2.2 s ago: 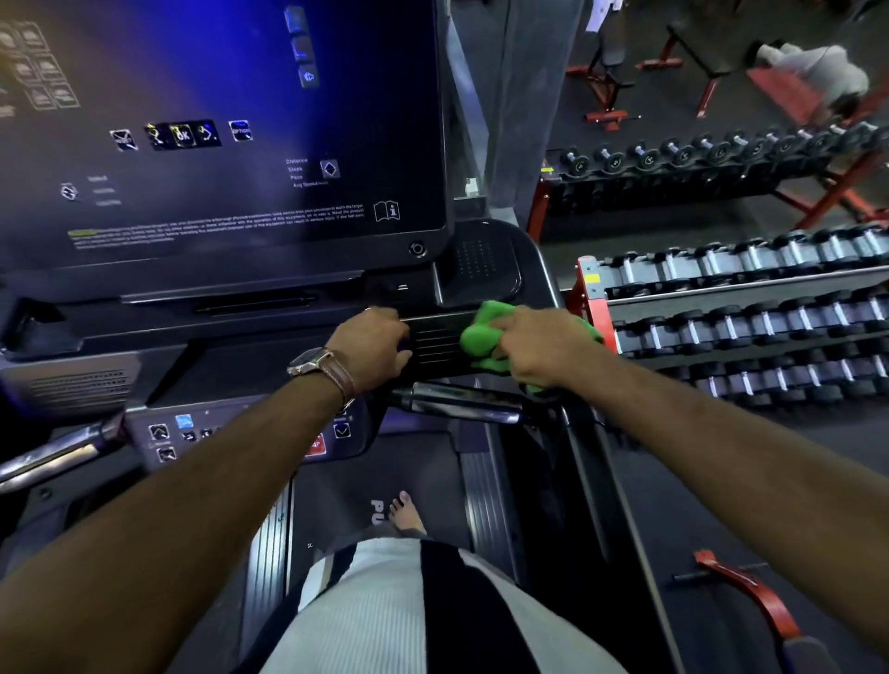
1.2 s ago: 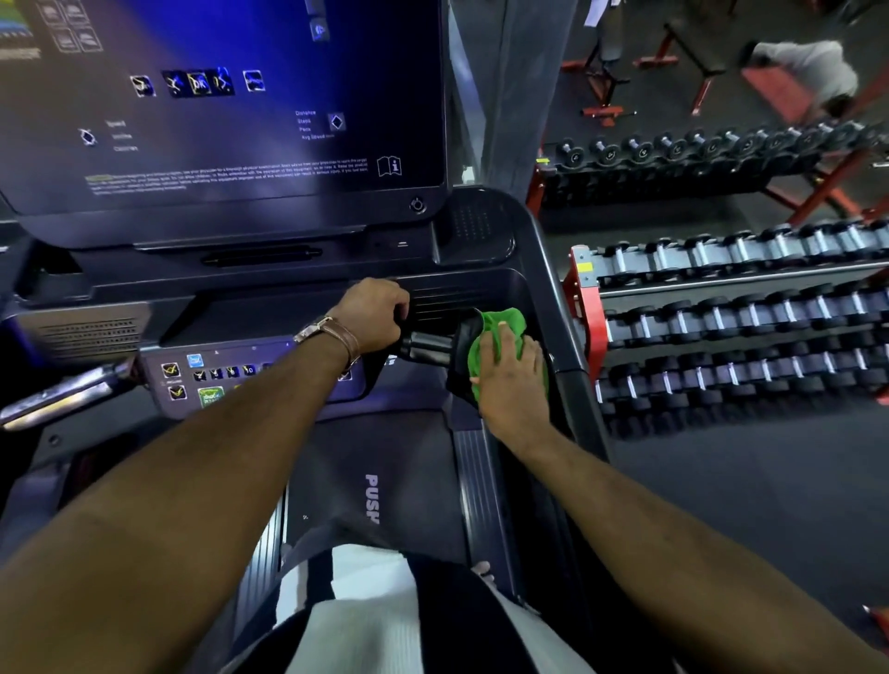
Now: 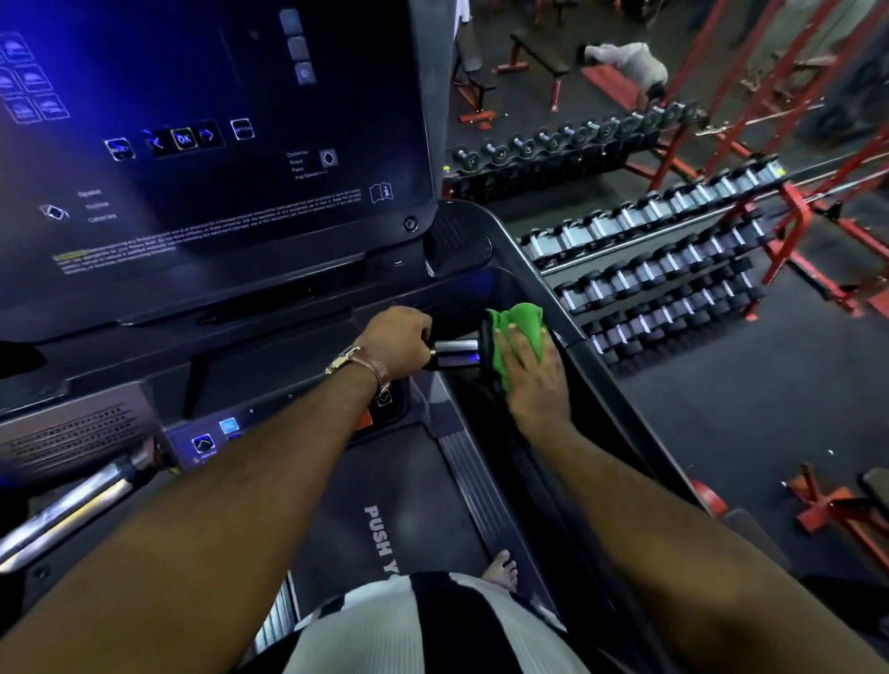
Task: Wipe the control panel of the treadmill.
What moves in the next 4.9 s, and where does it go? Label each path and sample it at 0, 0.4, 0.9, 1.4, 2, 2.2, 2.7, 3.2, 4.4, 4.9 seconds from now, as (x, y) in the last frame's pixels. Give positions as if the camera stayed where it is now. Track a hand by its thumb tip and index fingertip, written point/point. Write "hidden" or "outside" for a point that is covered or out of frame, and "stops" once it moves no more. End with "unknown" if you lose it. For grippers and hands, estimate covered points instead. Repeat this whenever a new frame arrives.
green and black cleaning cloth: (515, 338) (460, 349) (500, 408) (447, 381) (482, 415) (508, 336) (518, 337) (506, 342) (564, 386) (549, 316)
left hand: (415, 347)/(423, 347) (421, 342)/(427, 342) (413, 343)/(426, 347) (415, 339)/(421, 341) (412, 344)/(425, 347) (412, 339)/(423, 341) (408, 340)/(427, 327) (435, 334)/(430, 318) (453, 366)/(430, 355) (453, 366)/(427, 350)
right hand: (509, 379)/(503, 330) (439, 386)/(437, 348) (537, 404)/(511, 382) (484, 356)/(463, 357) (483, 380)/(493, 379) (457, 373)/(472, 333) (497, 364)/(498, 332) (487, 370)/(480, 335) (543, 409)/(536, 400) (531, 343)/(530, 308)

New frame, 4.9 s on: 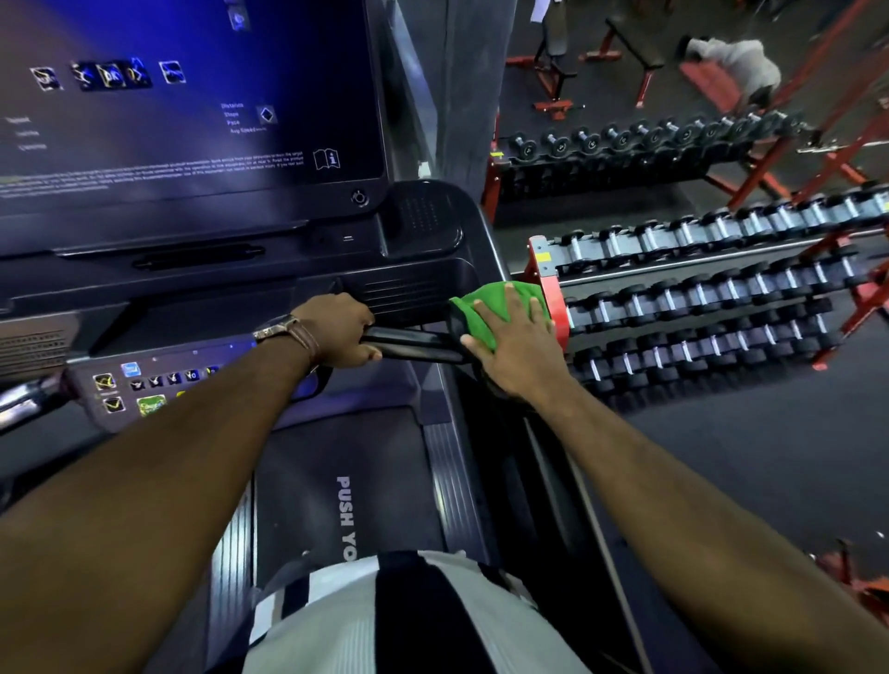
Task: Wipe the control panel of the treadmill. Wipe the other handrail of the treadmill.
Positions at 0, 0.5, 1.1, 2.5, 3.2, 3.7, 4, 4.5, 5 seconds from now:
green and black cleaning cloth: (496, 318) (530, 399) (510, 343) (392, 328) outside (6, 378) outside outside outside
left hand: (380, 353)/(361, 332) (380, 352)/(362, 335) (378, 352)/(360, 335) (301, 373)/(287, 315) outside outside outside outside outside
right hand: (466, 344)/(481, 306) (503, 419)/(520, 374) (501, 373)/(506, 322) (340, 319)/(329, 291) outside outside outside outside outside

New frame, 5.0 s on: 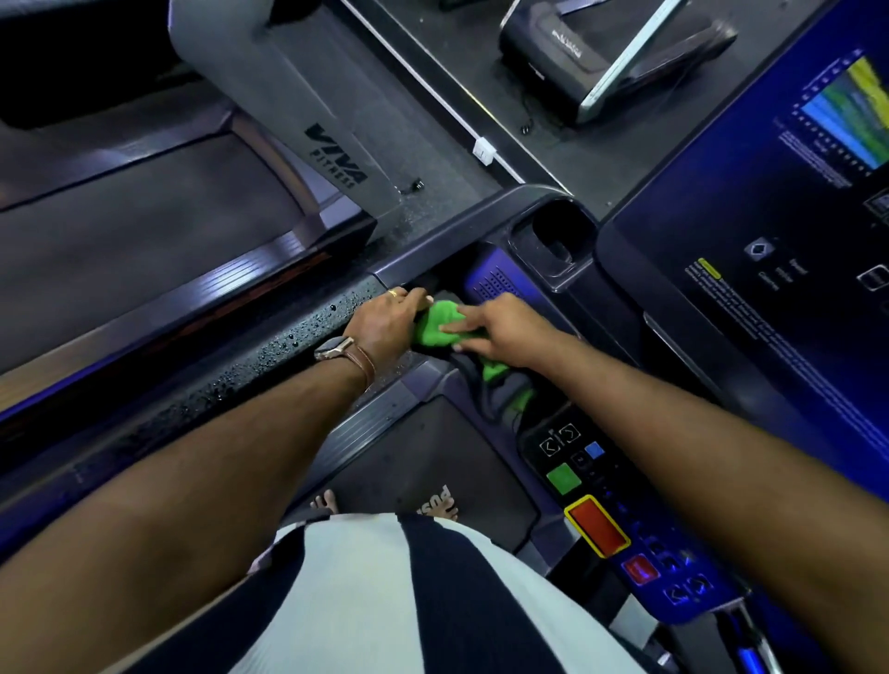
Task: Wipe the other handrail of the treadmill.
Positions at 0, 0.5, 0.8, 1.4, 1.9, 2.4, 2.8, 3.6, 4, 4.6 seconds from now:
green and black cleaning cloth: (469, 347) (475, 358) (453, 344) (463, 347) (459, 321) (454, 342) (449, 341) (455, 320) (468, 352) (458, 339)
left hand: (411, 316)/(418, 295) (398, 319)/(417, 294) (405, 315)/(415, 295) (398, 313)/(413, 298) (401, 307)/(420, 273) (402, 314)/(419, 289) (406, 319)/(409, 320) (380, 316)/(393, 288) (356, 321)/(392, 285) (355, 324)/(391, 284)
right hand: (456, 356)/(447, 335) (473, 389)/(466, 305) (432, 327)/(452, 303) (451, 347)/(462, 307) (466, 352)/(444, 310) (451, 360)/(455, 306) (440, 352)/(451, 302) (445, 358)/(416, 323) (501, 390)/(460, 359) (478, 374)/(435, 345)

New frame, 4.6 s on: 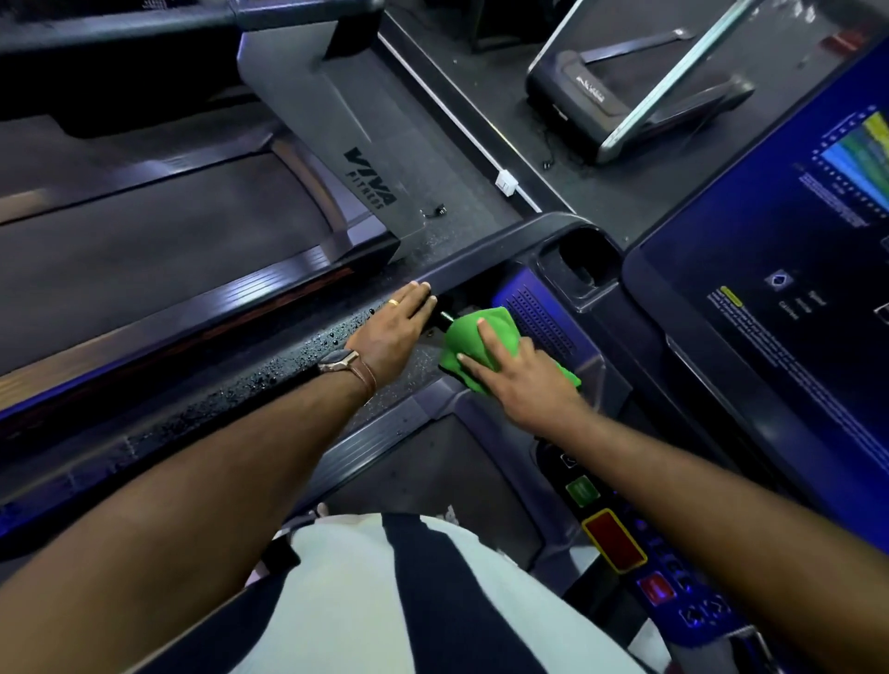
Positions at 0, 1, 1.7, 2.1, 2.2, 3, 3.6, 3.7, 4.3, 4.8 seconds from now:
green and black cleaning cloth: (486, 350) (567, 380) (548, 398) (451, 414) (387, 415) (78, 485) (67, 497) (42, 497) (15, 509) (43, 500)
left hand: (390, 329)/(426, 294) (383, 358)/(410, 324) (438, 417)/(458, 373) (329, 458)/(334, 399) (261, 482)/(254, 420) outside outside outside outside outside
right hand: (503, 385)/(463, 354) (531, 415)/(534, 414) (560, 436)/(551, 400) (416, 424)/(405, 386) (365, 428)/(350, 391) (32, 593)/outside outside/(24, 482) outside/(19, 508) outside/(7, 552) outside

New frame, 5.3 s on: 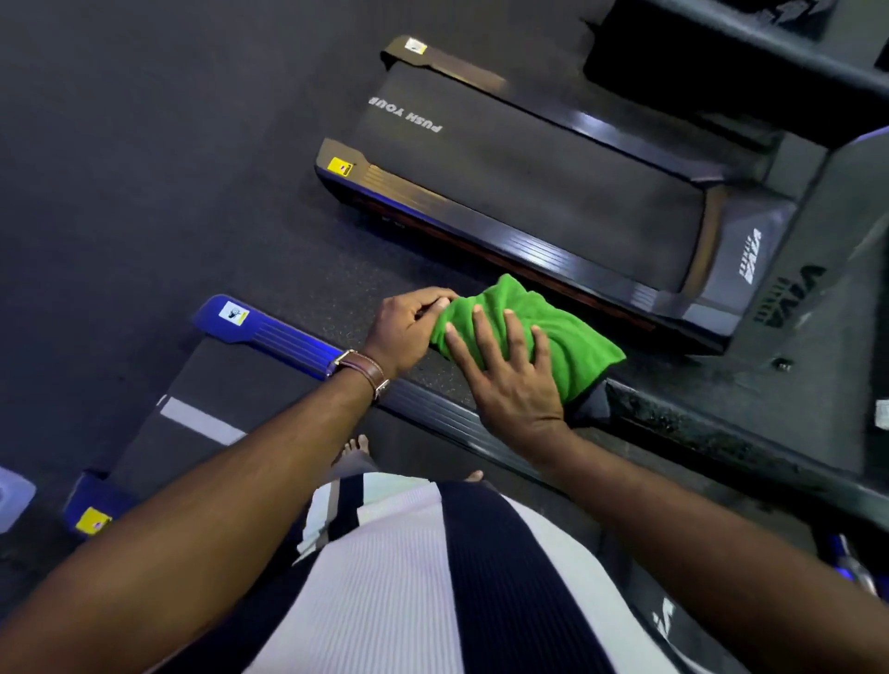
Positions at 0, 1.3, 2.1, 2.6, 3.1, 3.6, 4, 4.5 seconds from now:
green and black cleaning cloth: (525, 342) (476, 384) (491, 371) (509, 351) (533, 373) (510, 359) (490, 339) (534, 361)
left hand: (443, 302)/(458, 300) (446, 308)/(459, 306) (446, 307)/(459, 303) (441, 312)/(456, 303) (444, 309)/(454, 300) (442, 310)/(455, 304) (440, 311)/(448, 304) (486, 327)/(494, 327)
right hand: (481, 370)/(459, 328) (491, 362)/(509, 389) (474, 342)/(518, 360) (462, 338)/(490, 317) (514, 319)/(537, 332) (480, 307)/(490, 318) (461, 300)/(473, 311) (490, 344)/(524, 326)

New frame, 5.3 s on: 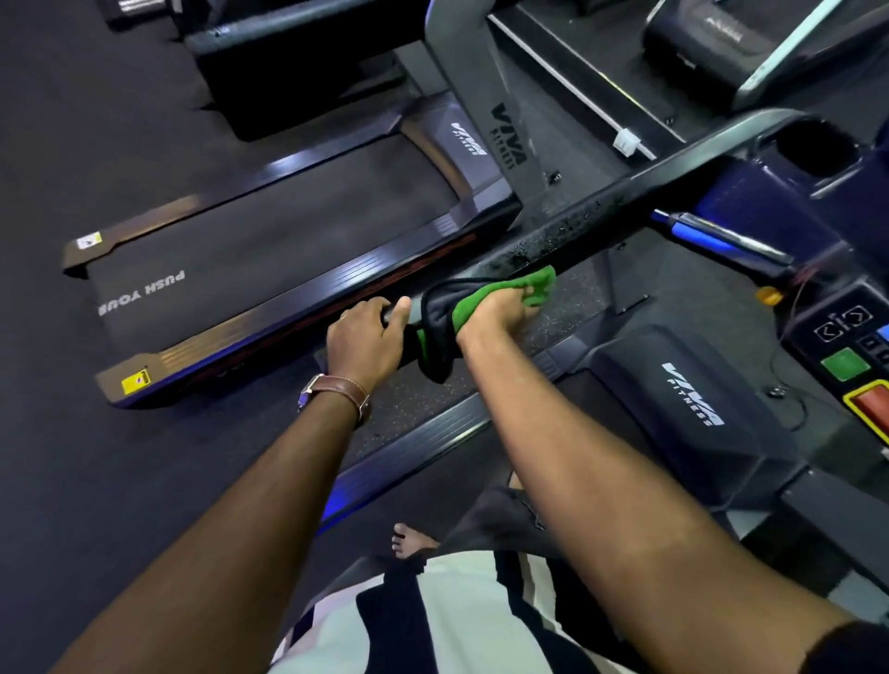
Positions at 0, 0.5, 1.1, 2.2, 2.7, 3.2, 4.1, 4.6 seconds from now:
green and black cleaning cloth: (475, 308) (510, 274) (483, 299) (515, 266) (530, 259) (538, 243) (519, 295) (551, 240)
left hand: (403, 298)/(391, 310) (406, 301)/(390, 309) (424, 291)/(416, 304) (433, 274)/(420, 298) (458, 254)/(447, 280) (468, 254)/(452, 279) (472, 251)/(456, 283) (476, 250)/(458, 280)
right hand: (524, 289)/(525, 296) (488, 281)/(510, 262) (437, 269)/(450, 264) (464, 258)/(484, 262) (488, 240)/(503, 244) (522, 249)/(525, 222) (558, 255)/(552, 258) (525, 233)/(541, 222)

